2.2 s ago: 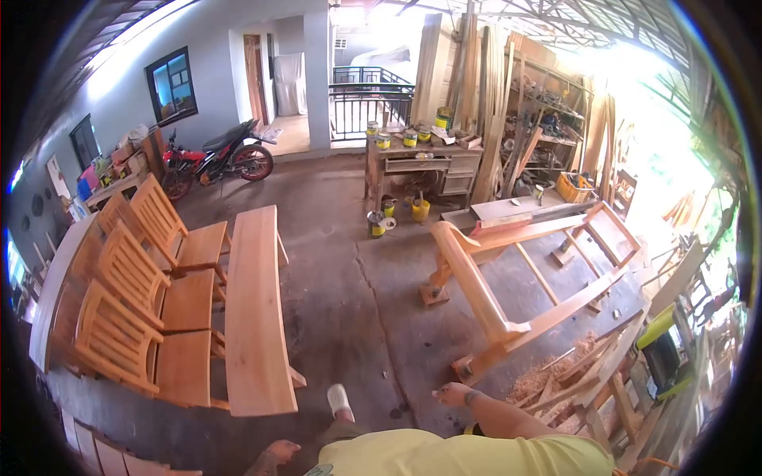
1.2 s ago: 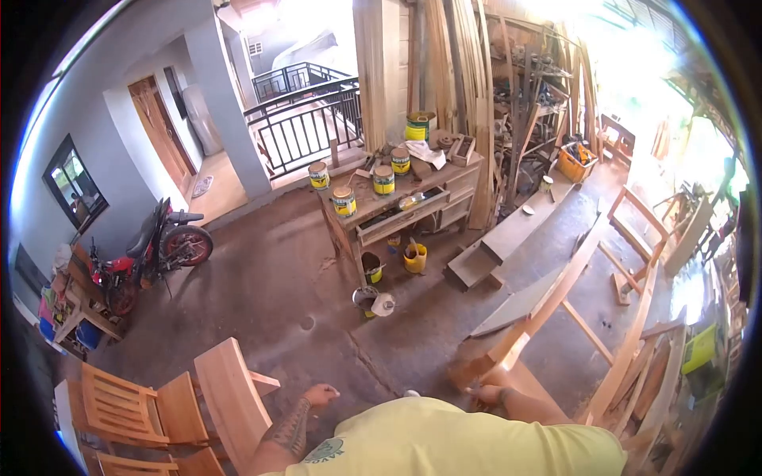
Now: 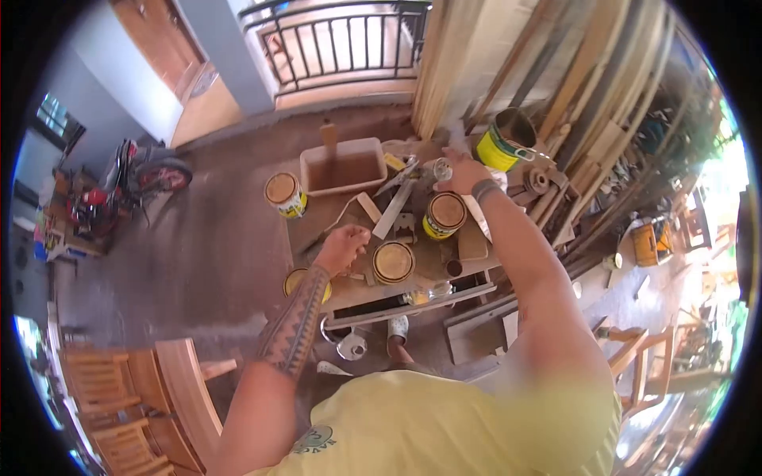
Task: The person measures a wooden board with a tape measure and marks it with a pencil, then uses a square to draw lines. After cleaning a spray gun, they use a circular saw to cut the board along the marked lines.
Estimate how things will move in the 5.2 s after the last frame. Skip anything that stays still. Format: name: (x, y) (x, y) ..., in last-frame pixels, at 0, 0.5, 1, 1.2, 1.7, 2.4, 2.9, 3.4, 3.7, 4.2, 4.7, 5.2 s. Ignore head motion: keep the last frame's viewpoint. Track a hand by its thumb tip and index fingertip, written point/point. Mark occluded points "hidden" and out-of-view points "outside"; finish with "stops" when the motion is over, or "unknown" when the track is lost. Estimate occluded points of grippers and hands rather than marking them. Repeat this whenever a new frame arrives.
try square with yellow handle: (396, 200) (400, 201) (424, 206) (415, 210) (396, 233) (409, 237) stops
yellow pencil: hidden hidden hidden hidden hidden (425, 191) (444, 214) (465, 204) (491, 217) (496, 240) (497, 258) (499, 312)
metal spray gun with cup: (419, 174) (418, 168) (406, 169) (403, 166) (408, 165) (396, 206) (403, 218) (418, 264) (404, 237) (420, 204) (450, 121) (532, 105)
round metal spray cup lid: (443, 169) (430, 165) (420, 147) (418, 147) (429, 148) (416, 194) (424, 209) (315, 249) (315, 249) (315, 249) (315, 249) hidden
left hand: (367, 235)/(367, 239) (383, 228)/(379, 232) (404, 220)/(402, 232) (396, 225)/(396, 238) (376, 253)/(376, 263) (375, 225)/(365, 208) (377, 236)/(376, 217) (386, 274)/(389, 252) (374, 262)/(374, 231) (387, 229)/(386, 192) (428, 141)/(430, 110) (503, 113)/(518, 104)
right hand: (437, 189)/(447, 152) (429, 178)/(442, 152) (420, 161)/(430, 140) (418, 163)/(428, 140) (424, 164)/(432, 136) (412, 213)/(422, 176) (422, 234)/(430, 189) (449, 207)/(463, 204) (468, 220)/(477, 226) (475, 244)/(482, 249) (483, 264)/(489, 267) (491, 317)/(496, 314)

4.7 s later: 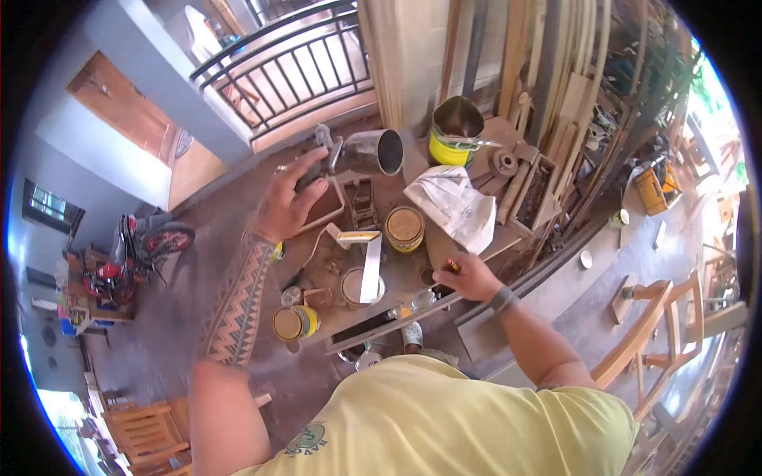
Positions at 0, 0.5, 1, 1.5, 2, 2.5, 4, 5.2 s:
yellow pencil: (452, 265) (475, 316) (486, 317) (482, 311) (481, 314) (480, 315) (469, 311) (383, 333)
metal spray gun with cup: (346, 155) (463, 91) (473, 104) (465, 107) (460, 115) (455, 117) (442, 124) (370, 170)
left hand: (323, 186)/(323, 152) (426, 113)/(440, 97) (439, 122)/(449, 115) (427, 132)/(435, 113) (416, 128)/(427, 115) (417, 125)/(416, 126) (404, 135)/(406, 130) (309, 437)/(306, 433)
right hand: (437, 276)/(446, 276) (465, 323)/(472, 318) (479, 322)/(485, 320) (475, 318)/(480, 312) (475, 321)/(478, 314) (474, 321)/(477, 315) (463, 318)/(469, 312) (362, 291)/(365, 301)

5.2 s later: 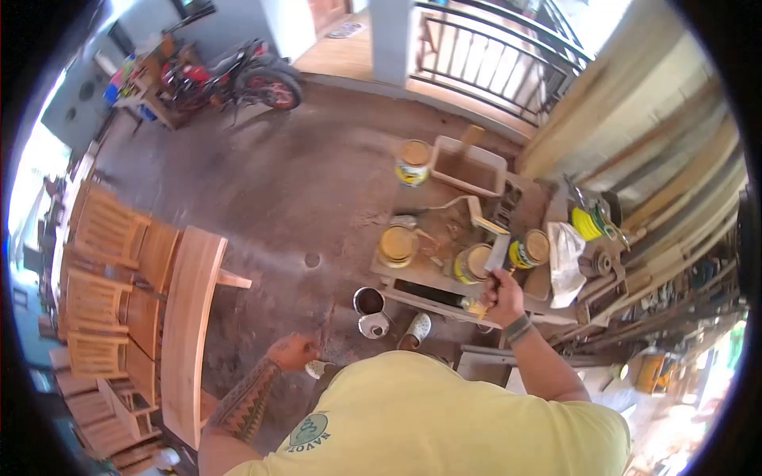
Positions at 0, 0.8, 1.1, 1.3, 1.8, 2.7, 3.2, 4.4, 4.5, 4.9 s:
try square with yellow handle: (498, 246) (206, 412) (231, 441) (256, 469) outside outside outside hidden hidden outside
yellow pencil: (485, 312) (200, 398) (179, 407) (169, 410) (189, 470) outside outside hidden hidden hidden
left hand: (318, 357)/(314, 351) (213, 437)/(202, 440) (242, 460)/(248, 463) (263, 475)/outside outside outside outside unknown
right hand: (496, 268)/(493, 277) (195, 403)/(197, 402) (176, 431)/(184, 430) (163, 416)/(171, 413) outside/(190, 470) outside outside unknown

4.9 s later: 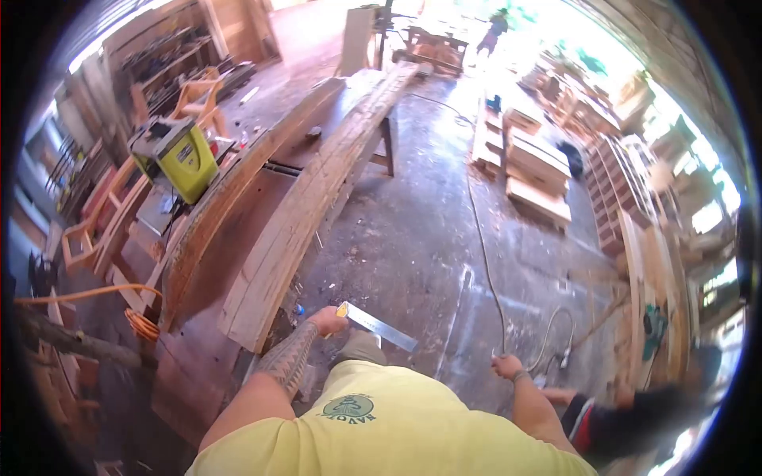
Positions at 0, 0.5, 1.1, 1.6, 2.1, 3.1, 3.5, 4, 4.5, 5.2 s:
try square with yellow handle: (369, 322) (348, 224) (365, 168) (358, 170) (353, 165) (329, 155) (330, 155) (330, 156) (329, 155) (325, 149)
yellow pencil: hidden hidden (395, 123) (364, 126) (367, 127) (342, 126) (330, 136) (331, 135) (328, 132) (359, 126)
left hand: (346, 324)/(342, 325) (350, 230)/(350, 236) (349, 169)/(338, 169) (347, 175)/(338, 171) (339, 171)/(328, 167) (313, 155)/(306, 149) stops
right hand: (491, 357)/(492, 368) (458, 240)/(462, 255) (401, 131)/(397, 128) (376, 134)/(367, 130) (377, 135)/(368, 130) (347, 127)/(340, 127) (331, 137)/(325, 138) (333, 136)/(328, 137) (330, 133)/(325, 134) (371, 134)/(365, 133)

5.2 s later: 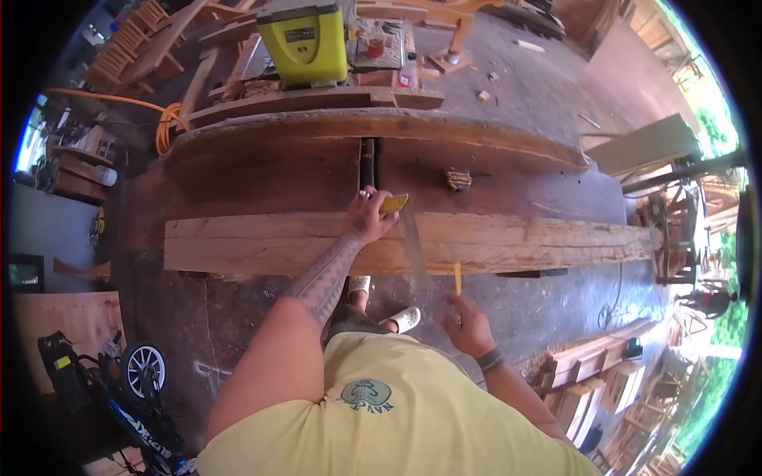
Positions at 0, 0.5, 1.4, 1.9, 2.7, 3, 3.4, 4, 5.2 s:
try square with yellow handle: (408, 231) (389, 302) (255, 256) (232, 239) (182, 253) (179, 227) (176, 199) (181, 198) (198, 187)
yellow pencil: (457, 282) (381, 267) (263, 242) (241, 228) (191, 237) (187, 212) (179, 187) (179, 188) (195, 184)
long thick wooden board: (423, 243) (423, 243) (423, 243) (321, 246) (309, 246) (306, 238) (331, 208) (323, 189) (384, 230)
left hand: (394, 213)/(388, 195) (347, 311)/(337, 281) (179, 266)/(174, 270) (177, 271)/(178, 274) (170, 246)/(181, 261) (165, 229)/(168, 253) (152, 226)/(162, 238) (189, 289)/(198, 295) (216, 320)/(222, 326)
right hand: (440, 314)/(445, 299) (394, 334)/(394, 332) (263, 279)/(267, 269) (240, 266)/(248, 252) (194, 278)/(188, 259) (191, 260)/(189, 235) (185, 232)/(187, 204) (187, 235)/(191, 205) (198, 233)/(196, 200)

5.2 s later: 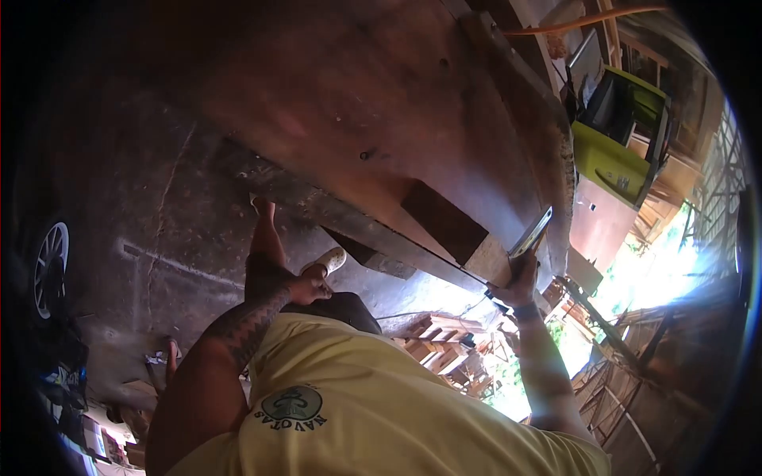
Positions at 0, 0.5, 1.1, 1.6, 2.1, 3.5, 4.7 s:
try square with yellow handle: (530, 236) (530, 238) (530, 239) (511, 236) (559, 277) (496, 323) (515, 231)
yellow pencil: (538, 240) (539, 242) (540, 241) (536, 237) (567, 280) hidden (536, 228)
long thick wooden board: (488, 259) (486, 268) (486, 268) (544, 308) (545, 324) (504, 302) (502, 291)
left hand: (330, 296)/(326, 296) (401, 288)/(406, 268) (412, 258)/(428, 214) (496, 317)/(517, 301) (494, 297)/(533, 273) (415, 303)/(461, 277) (418, 292)/(468, 254)
right hand: (490, 279)/(520, 250) (488, 286)/(524, 245) (487, 279)/(521, 246) (493, 284)/(523, 260) (538, 296)/(546, 293) (502, 306)/(497, 304) (514, 248)/(519, 238)

